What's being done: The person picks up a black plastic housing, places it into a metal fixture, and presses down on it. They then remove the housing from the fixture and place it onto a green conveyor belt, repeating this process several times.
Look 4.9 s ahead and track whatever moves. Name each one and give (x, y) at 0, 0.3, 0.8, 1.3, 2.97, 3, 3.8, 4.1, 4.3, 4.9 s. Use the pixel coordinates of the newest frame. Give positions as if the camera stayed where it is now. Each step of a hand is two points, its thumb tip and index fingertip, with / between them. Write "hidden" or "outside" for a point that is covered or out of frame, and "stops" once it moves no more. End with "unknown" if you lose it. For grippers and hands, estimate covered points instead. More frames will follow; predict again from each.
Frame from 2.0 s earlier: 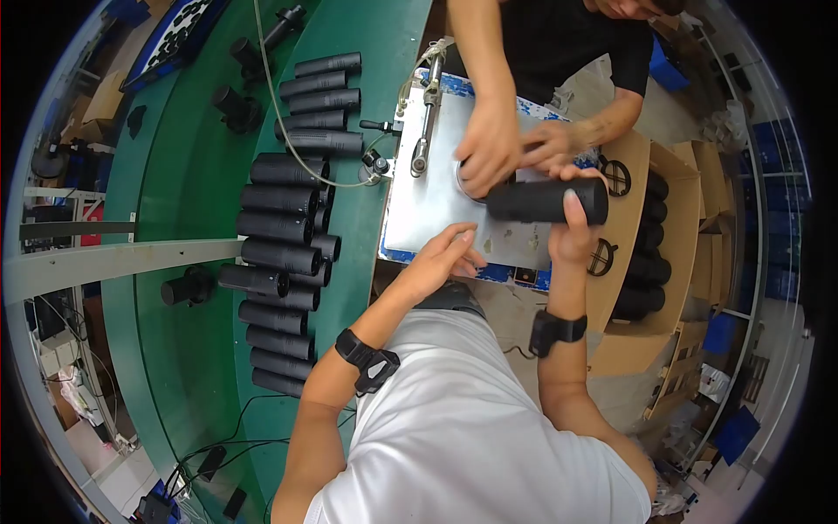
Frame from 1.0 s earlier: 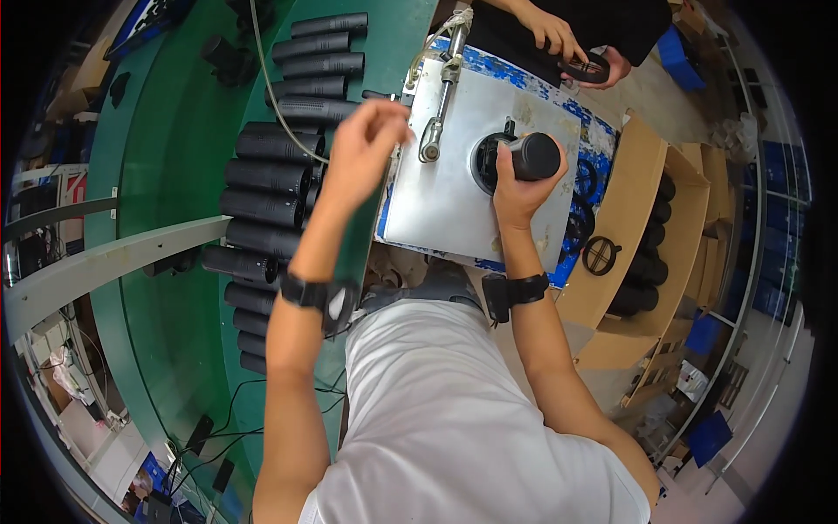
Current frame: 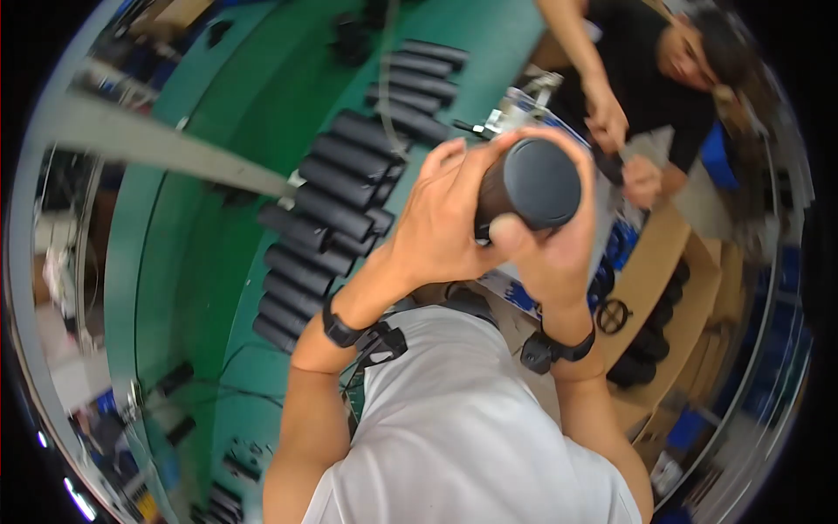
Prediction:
black plastic housing: (526, 187) (213, 228) (219, 212) stops
black plastic housing: (274, 335) (274, 335) (274, 335) (263, 338) (593, 210) (588, 209) (578, 211) (580, 203) (644, 192) (218, 269)
left hand: (508, 236)/(505, 149) (227, 219)/(207, 218) (208, 259)/(204, 262) (249, 315)/(232, 323) (498, 254)/(512, 266) (493, 256)/(508, 267) (474, 123)/(461, 117) (474, 132)/(461, 117) (491, 168)/(486, 106) (223, 259)/(206, 267)
right hand: (493, 228)/(544, 128) (476, 248)/(482, 200) (454, 249)/(449, 216) (448, 251)/(440, 218) (612, 210)/(626, 195) (601, 205)/(617, 190) (564, 202)/(585, 188) (571, 197)/(591, 184) (671, 198)/(673, 156) (421, 270)/(412, 242)

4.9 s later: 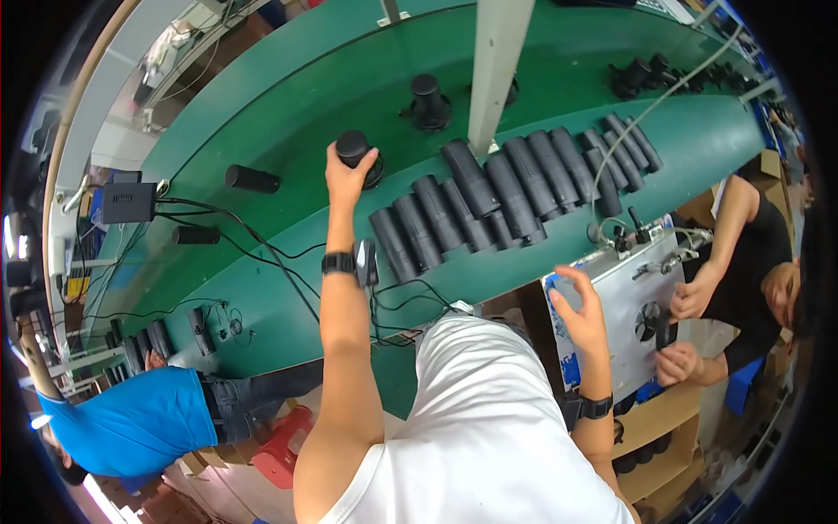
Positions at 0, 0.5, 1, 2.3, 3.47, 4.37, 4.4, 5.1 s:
black plastic housing: (393, 244) (392, 246) (468, 226) (667, 364) (670, 336) (350, 145) (351, 142) (386, 134)
black plastic housing: (418, 232) (418, 232) (418, 232) (418, 232) (418, 232) (418, 232) (418, 232) (351, 212)
left hand: (377, 151)/(348, 143) (382, 212)/(348, 213) (446, 199)/(490, 214) (611, 338)/(600, 358) (641, 224)/(641, 204) (358, 140)/(332, 139) (356, 134)/(329, 132) (343, 191)/(351, 174)
right hand: (554, 295)/(561, 270) (553, 294)/(550, 278) (570, 278)/(551, 246) (682, 381)/(696, 371) (690, 331)/(702, 341) (564, 299)/(574, 276) (564, 299)/(574, 276) (559, 298)/(560, 274)

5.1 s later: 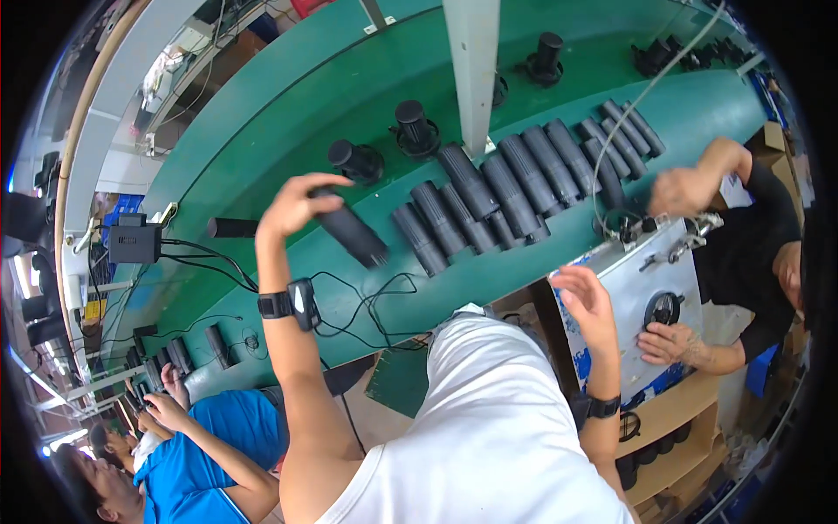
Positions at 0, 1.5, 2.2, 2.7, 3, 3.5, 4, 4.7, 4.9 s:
black plastic housing: (348, 227) (670, 314) (675, 316) (465, 136) (315, 160) (347, 144) stops
black plastic housing: (419, 238) (419, 238) (419, 238) (419, 238) (419, 238) (417, 239) (556, 297) (688, 359) (685, 317)
left hand: (336, 208)/(343, 190) (600, 326)/(599, 329) (638, 207)/(632, 190) (489, 176)/(459, 139) (329, 150)/(296, 153) (413, 218)/(375, 219) (537, 274)/(556, 297) (606, 336)/(601, 349) (594, 329)/(592, 338)
right hand: (560, 294)/(560, 269) (662, 300)/(679, 302) (670, 301)/(686, 310) (545, 252)/(584, 197) (495, 293)/(497, 264) (520, 288)/(526, 264) (587, 273)/(558, 245) (691, 363)/(708, 358) (675, 307)/(692, 306)

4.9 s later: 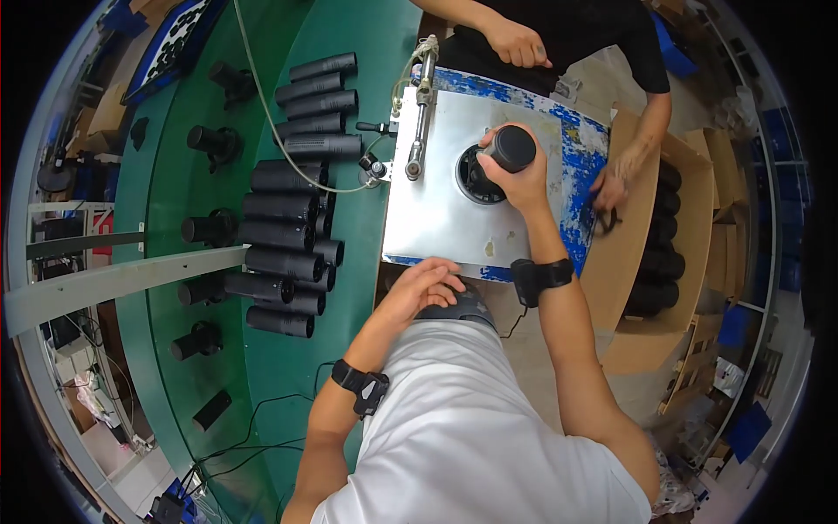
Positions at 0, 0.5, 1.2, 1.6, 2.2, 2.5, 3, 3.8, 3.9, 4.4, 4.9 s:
black plastic housing: (504, 155) (506, 164) (271, 297) (217, 369) (212, 345) stops
black plastic housing: (280, 322) (280, 322) (280, 322) (280, 322) (272, 324) (273, 325) (423, 239) (499, 159) (503, 159) (506, 161) (301, 234)
left hand: (441, 267)/(456, 269) (384, 120)/(372, 125) (305, 302)/(259, 285) (211, 363)/(206, 369) (298, 306)/(280, 325) (292, 321)/(288, 311) (411, 288)/(395, 233) (388, 168)/(389, 158) (380, 138)/(378, 124) (386, 128)/(377, 130) (342, 267)/(286, 199)
right hand: (485, 159)/(500, 135) (480, 161)/(505, 146) (285, 342)/(250, 282) (348, 301)/(335, 286) (378, 283)/(368, 270) (369, 286)/(360, 268) (501, 220)/(460, 162) (481, 159)/(504, 138) (480, 155)/(504, 135) (484, 160)/(506, 139) (286, 226)/(290, 162)

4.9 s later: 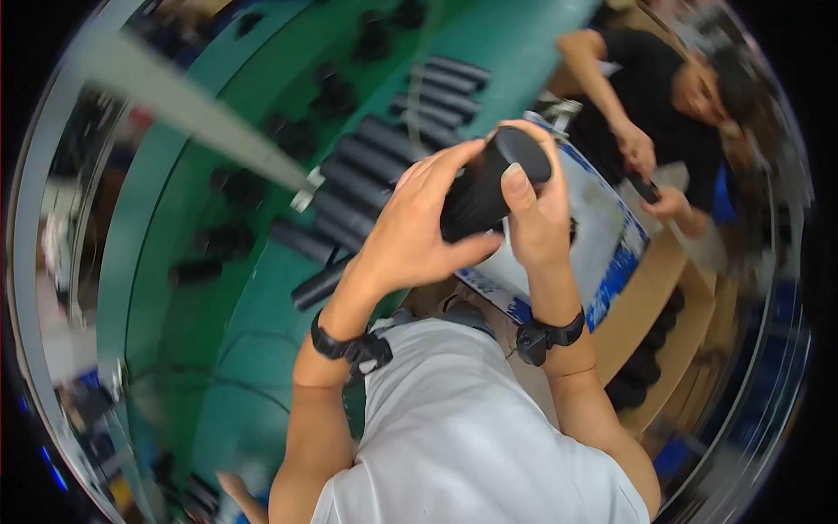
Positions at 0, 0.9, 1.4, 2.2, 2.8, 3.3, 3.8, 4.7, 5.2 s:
black plastic housing: (492, 183) (197, 290) (242, 223) stops
black plastic housing: (321, 283) (321, 283) (330, 276) (570, 314) (589, 320) (600, 302) (553, 286) (560, 281) (622, 292)
black plastic housing: (195, 272) (195, 272) (195, 272) (195, 272) (195, 272) (195, 272) (195, 272) (326, 294) (333, 298)
left hand: (485, 232)/(471, 150) (209, 276)/(191, 296) (352, 289)/(330, 279) (521, 312)/(538, 262) (538, 281)/(529, 310) (513, 250)/(516, 253) (199, 203)/(181, 195) (328, 296)/(304, 289) (513, 310)/(513, 264)
right hand: (512, 169)/(502, 125) (402, 268)/(397, 245) (422, 273)/(416, 254) (524, 295)/(535, 261) (579, 358)/(597, 309) (600, 322)/(618, 289) (563, 290)/(580, 251) (547, 289)/(569, 257) (642, 332)/(654, 296)

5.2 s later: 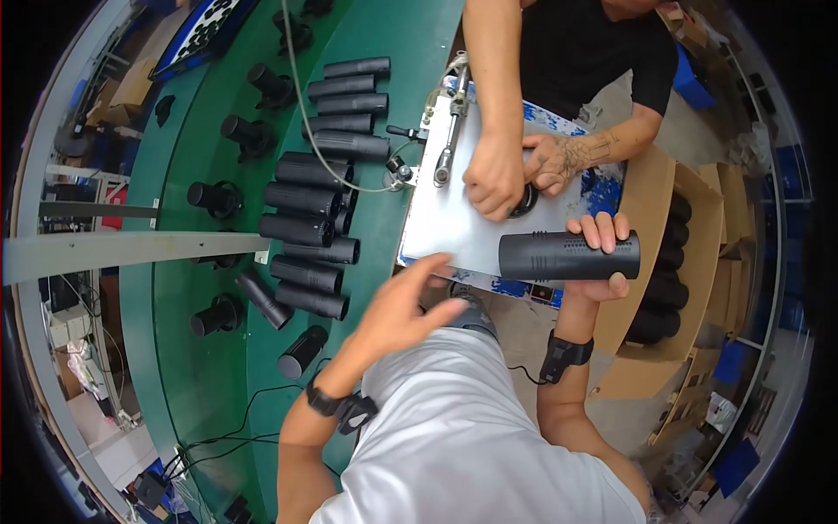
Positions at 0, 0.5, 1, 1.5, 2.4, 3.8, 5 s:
black plastic housing: (568, 255) (572, 247) (532, 172) (529, 179) (207, 320) (219, 329) (219, 329)
black plastic housing: (263, 299) (263, 299) (263, 299) (263, 299) hidden (318, 302) (592, 261)
left hand: (460, 307)/(448, 258) (518, 276)/(513, 226) (448, 251)/(448, 233) (414, 126)/(408, 117) (245, 315)/(213, 296) (253, 352)/(272, 318) (500, 279)/(511, 249)
right hand: (618, 287)/(624, 238) (612, 271)/(620, 226) (518, 165)/(544, 148) (509, 173)/(544, 158) (317, 323)/(284, 257) (364, 301)/(319, 237) (630, 300)/(644, 250)

